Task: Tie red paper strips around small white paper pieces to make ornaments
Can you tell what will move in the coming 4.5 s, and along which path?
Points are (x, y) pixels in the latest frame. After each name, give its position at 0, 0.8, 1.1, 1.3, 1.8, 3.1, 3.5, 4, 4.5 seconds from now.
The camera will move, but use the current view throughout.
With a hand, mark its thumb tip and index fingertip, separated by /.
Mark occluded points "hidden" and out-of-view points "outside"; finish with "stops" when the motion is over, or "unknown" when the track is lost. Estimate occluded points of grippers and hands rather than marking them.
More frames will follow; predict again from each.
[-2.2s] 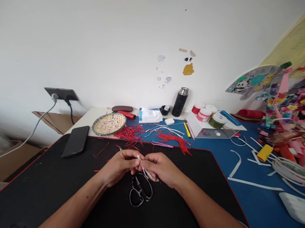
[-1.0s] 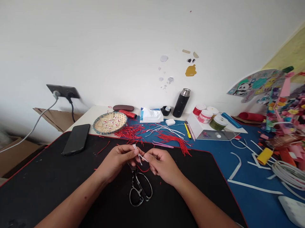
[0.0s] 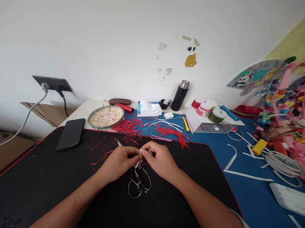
white paper strip: (140, 156) (140, 159) (139, 160) (139, 159) (139, 159) (139, 150) (141, 144) (139, 146) (142, 150)
left hand: (144, 156)/(141, 164) (145, 159)/(144, 165) (144, 157)/(144, 165) (144, 156)/(143, 168) (143, 154)/(145, 164) (139, 146)/(140, 150) (139, 148)/(139, 153) (145, 151)/(141, 157) (147, 156)/(142, 162)
right hand: (142, 151)/(141, 152) (141, 150)/(142, 152) (140, 150)/(142, 152) (140, 151)/(142, 152) (141, 150)/(142, 151) (139, 154)/(142, 161) (153, 138)/(153, 146) (141, 148)/(141, 149) (141, 149)/(143, 151)

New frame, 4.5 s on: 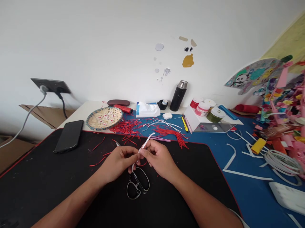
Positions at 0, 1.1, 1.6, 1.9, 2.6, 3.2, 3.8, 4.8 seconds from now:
white paper strip: (140, 151) (141, 152) (141, 153) (141, 152) (139, 153) (139, 153) (138, 157) (137, 157)

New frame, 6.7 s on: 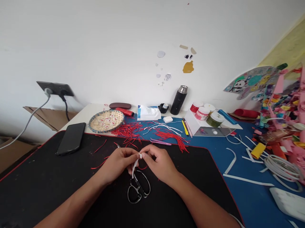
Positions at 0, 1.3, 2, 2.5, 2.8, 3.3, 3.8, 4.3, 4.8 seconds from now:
left hand: (145, 157)/(139, 163) (141, 153)/(142, 159) (141, 153)/(144, 157) (144, 153)/(147, 157) (144, 158)/(148, 155) (143, 154)/(145, 149) (144, 156)/(146, 144) (143, 156)/(146, 143) (148, 162)/(149, 167)
right hand: (143, 154)/(140, 155) (139, 155)/(141, 158) (140, 152)/(142, 157) (141, 150)/(143, 156) (141, 151)/(145, 157) (142, 151)/(143, 155) (142, 153)/(141, 156) (141, 154)/(141, 156) (144, 148)/(144, 153)

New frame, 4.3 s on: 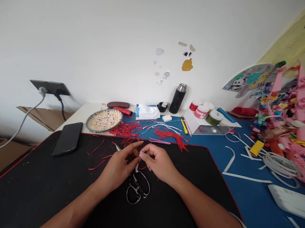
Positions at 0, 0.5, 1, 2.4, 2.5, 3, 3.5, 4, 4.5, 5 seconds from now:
left hand: (141, 156)/(145, 143) (147, 162)/(148, 167) (140, 159)/(148, 161) (145, 154)/(141, 159) (144, 152)/(141, 158) (142, 150)/(140, 152) (140, 149)/(139, 152) (141, 152)/(141, 154) (141, 155)/(142, 156) (138, 149)/(139, 149)
right hand: (140, 154)/(140, 155) (143, 148)/(143, 152) (143, 148)/(144, 152) (140, 152)/(141, 153) (140, 153)/(141, 153) (141, 154)/(140, 156) (141, 154)/(140, 157) (139, 158)/(138, 162) (138, 159)/(140, 163) (138, 158)/(138, 161)

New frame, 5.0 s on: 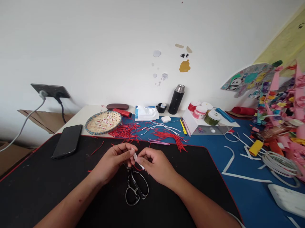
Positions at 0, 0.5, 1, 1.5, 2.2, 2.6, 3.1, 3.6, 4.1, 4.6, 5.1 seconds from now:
left hand: (136, 150)/(137, 150) (138, 152)/(138, 152) (137, 150)/(137, 150) (136, 149)/(135, 149) (136, 148)/(135, 149) (139, 151)/(136, 153) (140, 154)/(138, 153) (140, 153)/(136, 157) (139, 154)/(139, 152) (136, 150)/(136, 151) (140, 153)/(138, 149)
right hand: (136, 159)/(137, 162) (136, 161)/(136, 163) (136, 162)/(136, 164) (137, 160)/(138, 162) (137, 160)/(136, 164) (136, 159)/(136, 164) (138, 161)/(139, 168) (137, 162)/(140, 169) (137, 160)/(138, 168) (137, 157)/(136, 161) (139, 154)/(138, 157)

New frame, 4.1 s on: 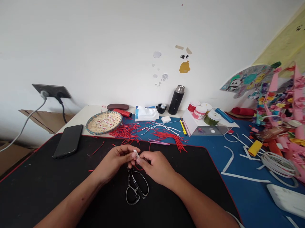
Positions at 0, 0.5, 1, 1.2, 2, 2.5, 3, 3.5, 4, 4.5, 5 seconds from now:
white paper strip: (137, 155) (137, 156) (136, 160) (137, 162) (139, 164) (139, 161) stops
right hand: (137, 160)/(138, 168) (138, 157)/(136, 161) (139, 154)/(138, 157) (139, 155)/(139, 156) (139, 153)/(140, 156) (139, 154)/(140, 156) (139, 154)/(140, 157) (138, 154)/(140, 157) (137, 154)/(140, 158) (136, 155)/(140, 160) (136, 157)/(140, 162)

